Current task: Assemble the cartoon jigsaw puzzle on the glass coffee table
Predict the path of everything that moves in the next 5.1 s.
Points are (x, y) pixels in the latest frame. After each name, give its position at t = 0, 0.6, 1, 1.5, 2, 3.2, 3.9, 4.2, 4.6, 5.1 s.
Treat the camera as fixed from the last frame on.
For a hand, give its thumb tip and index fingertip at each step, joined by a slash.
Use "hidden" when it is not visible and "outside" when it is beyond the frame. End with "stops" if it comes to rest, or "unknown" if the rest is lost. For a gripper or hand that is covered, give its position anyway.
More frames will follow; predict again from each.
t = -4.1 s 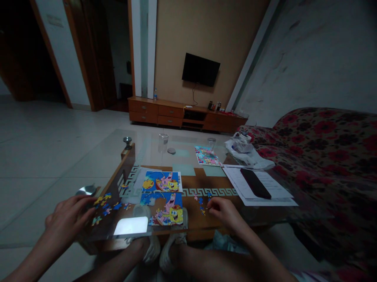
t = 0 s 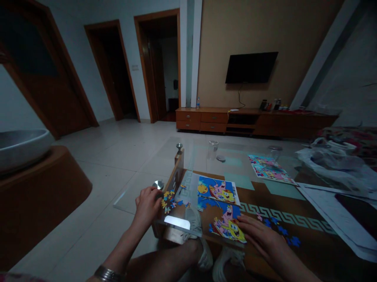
small pink and blue jigsaw piece: hidden hidden hidden hidden hidden hidden hidden hidden (182, 188) (209, 188)
left hand: (158, 198)/(162, 194) (160, 200)/(164, 197) (162, 202)/(166, 197) (162, 201)/(166, 197) (158, 204)/(162, 201) (161, 198)/(161, 195) (160, 197)/(162, 195) (160, 198)/(163, 196) (160, 198)/(163, 196) (177, 197)/(182, 193)
right hand: (249, 234)/(236, 226) (245, 234)/(234, 224) (224, 227)/(213, 217) (203, 220)/(196, 211) (218, 223)/(209, 219) (172, 191)/(176, 189) (188, 190)/(190, 194) (196, 198)/(188, 199) (193, 193)/(184, 193) (214, 192)/(208, 191)

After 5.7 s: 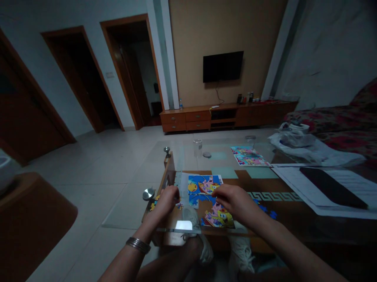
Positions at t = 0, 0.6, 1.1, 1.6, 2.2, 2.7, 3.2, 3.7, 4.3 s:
small pink and blue jigsaw piece: (211, 195) (214, 198) (217, 199) (210, 216) (206, 218) stops
small multicolored jigsaw piece: (178, 203) (197, 216) (200, 220) (201, 222) (200, 223) (200, 223) (201, 222) stops
left hand: (177, 200)/(179, 198) (194, 214)/(195, 215) (197, 218)/(199, 220) (196, 219)/(198, 220) (196, 226)/(199, 223) (198, 225)/(199, 222) (197, 223)/(199, 223) (195, 231)/(201, 221) (196, 242)/(205, 223)
right hand: (217, 199)/(213, 200) (219, 203)/(214, 202) (223, 205)/(216, 204) (217, 219)/(211, 218) (212, 223)/(209, 220) (211, 223)/(209, 219) (211, 224)/(209, 219) (211, 225)/(209, 222) (213, 225)/(210, 223)

